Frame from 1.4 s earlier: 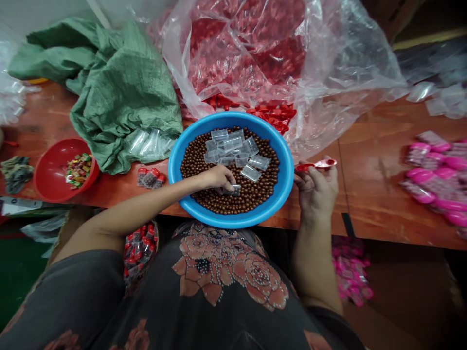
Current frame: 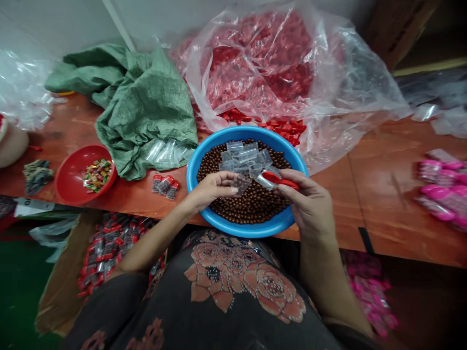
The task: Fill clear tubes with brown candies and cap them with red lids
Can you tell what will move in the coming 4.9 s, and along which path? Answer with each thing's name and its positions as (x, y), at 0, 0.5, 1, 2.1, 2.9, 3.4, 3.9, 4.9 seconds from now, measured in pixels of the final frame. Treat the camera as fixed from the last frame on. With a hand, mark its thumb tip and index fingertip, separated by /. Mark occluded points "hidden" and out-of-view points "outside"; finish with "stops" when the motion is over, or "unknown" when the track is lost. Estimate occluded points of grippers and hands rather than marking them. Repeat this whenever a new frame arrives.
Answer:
clear plastic tube: (242, 185) (241, 188) (241, 190) (235, 188) (237, 195) (241, 195) (242, 199) (229, 208)
red flip lid: (280, 181) (244, 175) (257, 172) (262, 169) (239, 180) (240, 183) (239, 182) (232, 196)
left hand: (241, 195)/(243, 181) (238, 193)/(243, 181) (239, 194)/(242, 183) (233, 188)/(242, 178) (237, 194)/(245, 187) (241, 194)/(251, 187) (242, 194)/(247, 185) (235, 183)/(247, 175)
right hand: (277, 186)/(283, 175) (255, 175)/(253, 163) (268, 172)/(261, 167) (271, 171)/(266, 164) (248, 189)/(240, 172) (234, 201)/(242, 168) (234, 201)/(242, 175) (229, 212)/(232, 184)

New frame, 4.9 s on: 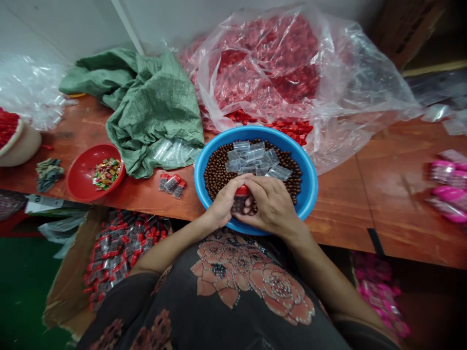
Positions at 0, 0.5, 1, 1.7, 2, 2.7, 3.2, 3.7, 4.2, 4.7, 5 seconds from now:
clear plastic tube: (239, 203) hidden hidden (149, 183) stops
red flip lid: (242, 192) hidden hidden (155, 178) stops
clear plastic tube: hidden hidden hidden (257, 178) (245, 184) (260, 193) (276, 192) (271, 182) (260, 179) (253, 182) (252, 180)
red flip lid: hidden hidden hidden hidden (318, 142) (331, 196) (335, 197) (349, 182) (289, 153) (280, 166) (275, 161)
left hand: (244, 179)/(255, 173) (197, 166)/(201, 168) (177, 161)/(177, 158) (260, 187)/(263, 178) (249, 190)/(248, 178) (257, 197)/(257, 193) (272, 199)/(275, 194) (266, 193)/(267, 182) (257, 190)/(257, 177) (253, 193)/(255, 179) (250, 190)/(253, 177)
right hand: (237, 209)/(241, 181) (252, 198)/(275, 162) (307, 163)/(309, 159) unknown

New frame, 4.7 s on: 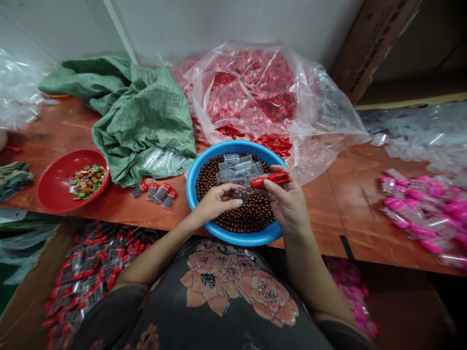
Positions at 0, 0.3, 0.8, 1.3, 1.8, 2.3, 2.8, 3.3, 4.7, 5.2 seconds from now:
clear plastic tube: (244, 193) (243, 192) (243, 196) (245, 200) (235, 208) (231, 202) (235, 202) (233, 199) (180, 200) (180, 200)
red flip lid: (269, 180) (264, 175) (247, 186) (243, 188) (236, 193) (234, 189) (238, 187) (235, 187) (180, 193) (180, 193)
left hand: (244, 204)/(246, 191) (242, 201)/(244, 189) (244, 204)/(250, 194) (247, 205)/(250, 197) (223, 175)/(251, 188) (229, 173)/(251, 188) (232, 169)/(256, 182) (234, 175)/(237, 191) (177, 185)/(175, 179) (237, 182)/(242, 180)
right hand: (264, 180)/(272, 167) (263, 183)/(264, 169) (250, 200)/(252, 175) (236, 208)/(244, 181) (232, 215)/(242, 184) (231, 210)/(253, 173) (235, 206)/(237, 173) (233, 206)/(232, 183) unknown

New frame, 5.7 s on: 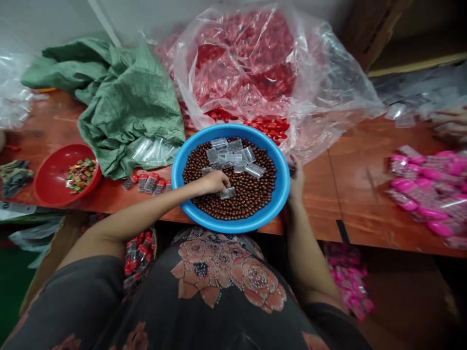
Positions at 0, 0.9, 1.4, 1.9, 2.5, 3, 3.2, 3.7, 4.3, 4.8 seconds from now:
clear plastic tube: (228, 193) (248, 189) (256, 187) (239, 170) (228, 172) (223, 177) (225, 181) (230, 183) stops
red flip lid: hidden hidden hidden hidden (251, 153) (243, 159) (246, 156) (229, 173) stops
left hand: (225, 192)/(230, 190) (247, 195)/(249, 190) (253, 192)/(256, 185) (234, 181)/(241, 164) (223, 178)/(234, 167) (221, 185)/(228, 172) (222, 187)/(230, 174) (229, 188)/(236, 177) (228, 185)/(234, 174) (226, 184)/(232, 173)
right hand: (281, 168)/(290, 157) (280, 154)/(274, 154) (264, 146)/(268, 149) unknown

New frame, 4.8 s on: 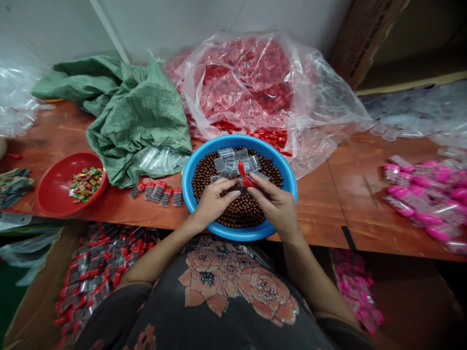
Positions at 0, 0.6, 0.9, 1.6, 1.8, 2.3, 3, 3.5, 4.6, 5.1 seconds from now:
clear plastic tube: (244, 192) (245, 193) (244, 194) (235, 208) (232, 204) (232, 214) hidden hidden hidden hidden
red flip lid: (245, 179) (249, 182) (245, 182) (234, 192) (235, 191) (234, 203) hidden hidden hidden hidden
clear plastic tube: hidden hidden hidden hidden hidden hidden hidden hidden (224, 189) (239, 197)
left hand: (240, 192)/(245, 181) (242, 195)/(252, 184) (242, 195)/(250, 186) (233, 173)/(252, 185) (235, 180)/(247, 186) (238, 193)/(242, 188) (158, 187)/(160, 182) (136, 227)/(132, 218) (225, 195)/(225, 189) (238, 198)/(238, 198)
right hand: (250, 191)/(247, 177) (253, 195)/(250, 183) (249, 199)/(246, 184) (231, 214)/(233, 193) (230, 213)/(242, 183) (227, 219)/(231, 196) (169, 245)/(164, 215) (156, 243)/(136, 227) unknown

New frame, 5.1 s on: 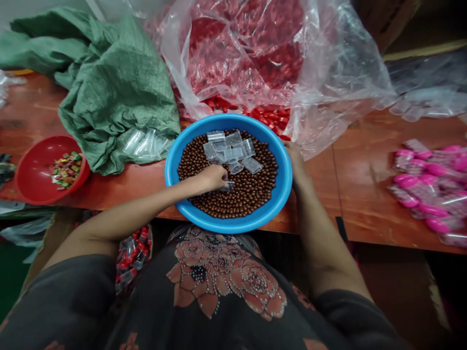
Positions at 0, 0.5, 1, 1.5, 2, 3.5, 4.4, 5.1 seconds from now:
clear plastic tube: (228, 186) (242, 187) (237, 180) (231, 174) (233, 180) (225, 187) (211, 200) (139, 175)
red flip lid: hidden hidden (308, 147) (261, 154) (233, 167) (221, 171) (215, 186) (140, 165)
left hand: (227, 187)/(227, 187) (241, 192)/(242, 189) (233, 186)/(236, 178) (228, 184)/(229, 171) (231, 185)/(235, 173) (224, 188)/(227, 178) (216, 176)/(222, 188) (140, 158)/(142, 162)

